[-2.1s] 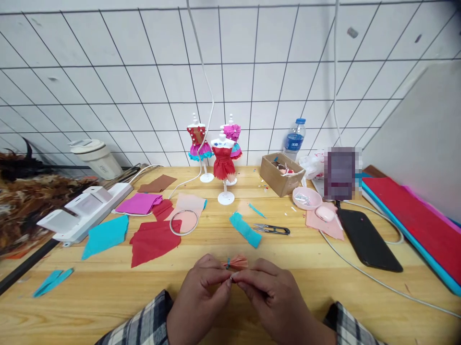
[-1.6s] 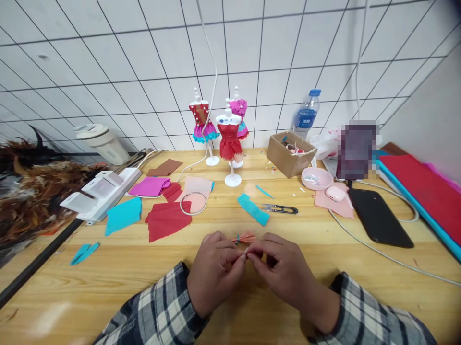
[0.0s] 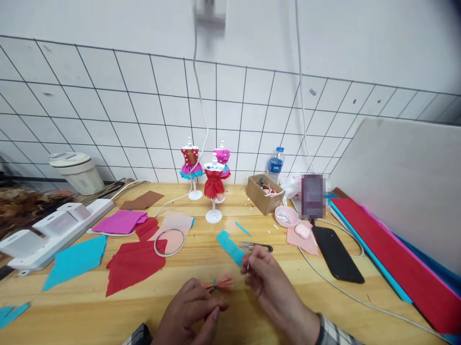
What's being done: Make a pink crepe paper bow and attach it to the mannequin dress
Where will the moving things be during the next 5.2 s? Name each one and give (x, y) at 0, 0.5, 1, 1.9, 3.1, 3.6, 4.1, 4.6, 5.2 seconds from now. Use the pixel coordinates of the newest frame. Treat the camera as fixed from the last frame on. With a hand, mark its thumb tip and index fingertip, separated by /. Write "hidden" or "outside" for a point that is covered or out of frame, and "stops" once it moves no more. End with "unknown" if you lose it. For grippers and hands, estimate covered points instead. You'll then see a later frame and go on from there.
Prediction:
left hand: (216, 307)/(228, 312) (209, 292)/(221, 289) (208, 289)/(218, 289) (212, 290)/(221, 291) (214, 302)/(215, 290) (211, 285)/(212, 286) (209, 290)/(213, 290) stops
right hand: (248, 258)/(255, 264) (273, 184)/(267, 179) (237, 259)/(230, 262) (219, 289)/(216, 289) (220, 278)/(216, 275) (219, 284)/(215, 245) (221, 293)/(209, 268) (220, 292)/(214, 288) (218, 288)/(215, 290)

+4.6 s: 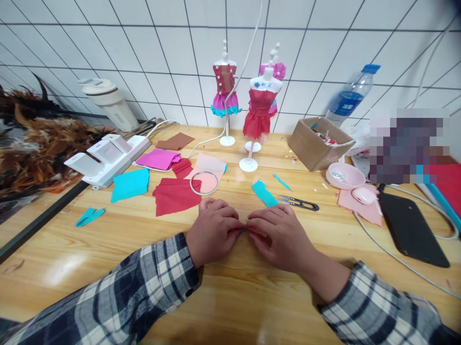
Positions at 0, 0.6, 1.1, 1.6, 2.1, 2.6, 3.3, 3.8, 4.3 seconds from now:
pink crepe paper bow: (245, 227) (246, 226) (248, 224) (250, 225) (250, 228) (250, 226) (251, 224) (255, 209) (264, 223)
left hand: (242, 227)/(245, 230) (242, 227)/(246, 231) (245, 226)/(244, 232) (247, 224)/(246, 228) (247, 227)/(247, 232) (245, 224)/(246, 228) (246, 221)/(247, 224) (236, 200)/(235, 200) (268, 221)/(262, 225)
right hand: (254, 233)/(248, 229) (252, 230)/(249, 231) (255, 227)/(250, 221) (254, 229)/(254, 229) (255, 227)/(253, 232) (255, 230)/(252, 228) (255, 226)/(254, 226) (261, 213)/(260, 216) (267, 224)/(267, 231)

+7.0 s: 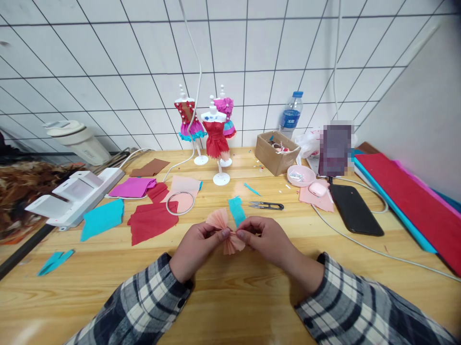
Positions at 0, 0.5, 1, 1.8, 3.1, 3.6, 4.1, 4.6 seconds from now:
pink crepe paper bow: (228, 232) (234, 259) (230, 243) (214, 233) (219, 237) stops
black thread snips: (267, 205) (267, 205) (267, 205) (270, 205) (248, 245) (245, 245) stops
left hand: (233, 232)/(233, 236) (242, 260)/(236, 260) (236, 238)/(235, 240) (218, 234)/(215, 236) (222, 238)/(222, 240) (223, 238)/(223, 242) (224, 237)/(223, 241) (226, 237)/(222, 242)
right hand: (238, 233)/(238, 236) (235, 245)/(238, 243) (235, 232)/(240, 232) (272, 206)/(270, 206) (247, 235)/(256, 254) (244, 237)/(251, 254) stops

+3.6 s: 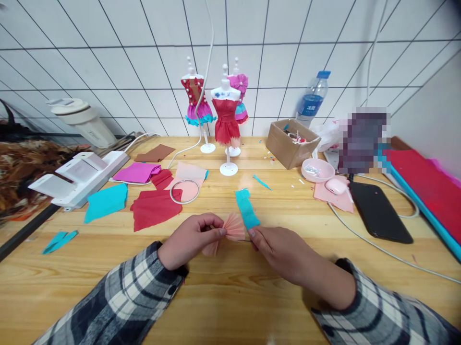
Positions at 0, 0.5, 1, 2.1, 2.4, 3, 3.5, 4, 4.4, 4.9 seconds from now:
right hand: (251, 232)/(257, 251) (249, 233)/(255, 252) (249, 233)/(253, 251) (252, 231)/(255, 252) (253, 228)/(263, 255) (249, 231)/(258, 258) (249, 234)/(251, 247) stops

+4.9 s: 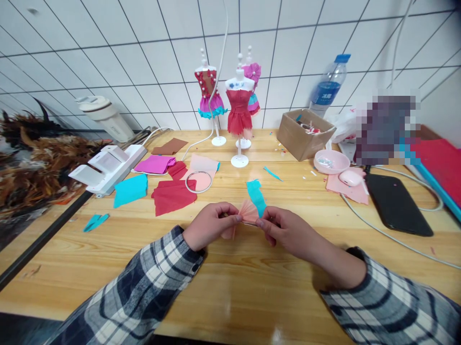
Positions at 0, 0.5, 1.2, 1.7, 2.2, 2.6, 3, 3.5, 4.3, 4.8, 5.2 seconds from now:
pink crepe paper bow: (241, 216) (241, 217) (239, 213) (238, 213) (239, 213) (239, 214) (240, 214) (239, 212) (245, 215) (249, 209) (250, 224)
black thread snips: (256, 223) (257, 225) (267, 222) (262, 223) (259, 224) (258, 224) (258, 224) (299, 194) (305, 196) stops
left hand: (247, 217)/(240, 223) (247, 218)/(240, 224) (243, 214)/(239, 217) (243, 215)/(239, 218) (244, 215)/(239, 219) (244, 216)/(239, 221) (245, 215)/(239, 219) (244, 213)/(238, 218) (248, 217)/(243, 221) (247, 212)/(245, 216) (253, 226)/(247, 235)
right hand: (255, 221)/(263, 231) (254, 222)/(264, 232) (266, 219)/(272, 229) (260, 221)/(267, 226) (257, 219)/(266, 227) (256, 220)/(266, 227) (256, 221)/(266, 227) (290, 194)/(299, 197) (256, 219)/(258, 220) (260, 209)/(259, 207) (253, 224)/(253, 221)

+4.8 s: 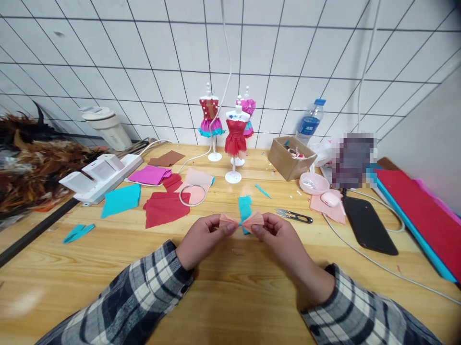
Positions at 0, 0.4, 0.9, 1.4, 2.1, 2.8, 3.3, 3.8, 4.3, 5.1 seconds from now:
pink crepe paper bow: (241, 224) (241, 240) (244, 239) (246, 229) (277, 204) (231, 220) stops
thin white tape roll: (192, 195) (192, 195) (192, 195) (192, 195) (192, 195) (192, 195) (192, 195) (190, 197) (183, 188) (200, 190)
left hand: (239, 227)/(237, 231) (244, 242)/(238, 250) (243, 241)/(233, 251) unknown
right hand: (251, 225)/(250, 223) (244, 239)/(244, 237) (244, 238)/(245, 238) (249, 232)/(249, 231) (278, 207)/(280, 208) (237, 229)/(227, 211) (267, 175)/(260, 179) (304, 154)/(300, 145) (291, 184)/(290, 174) (222, 192)/(220, 177)

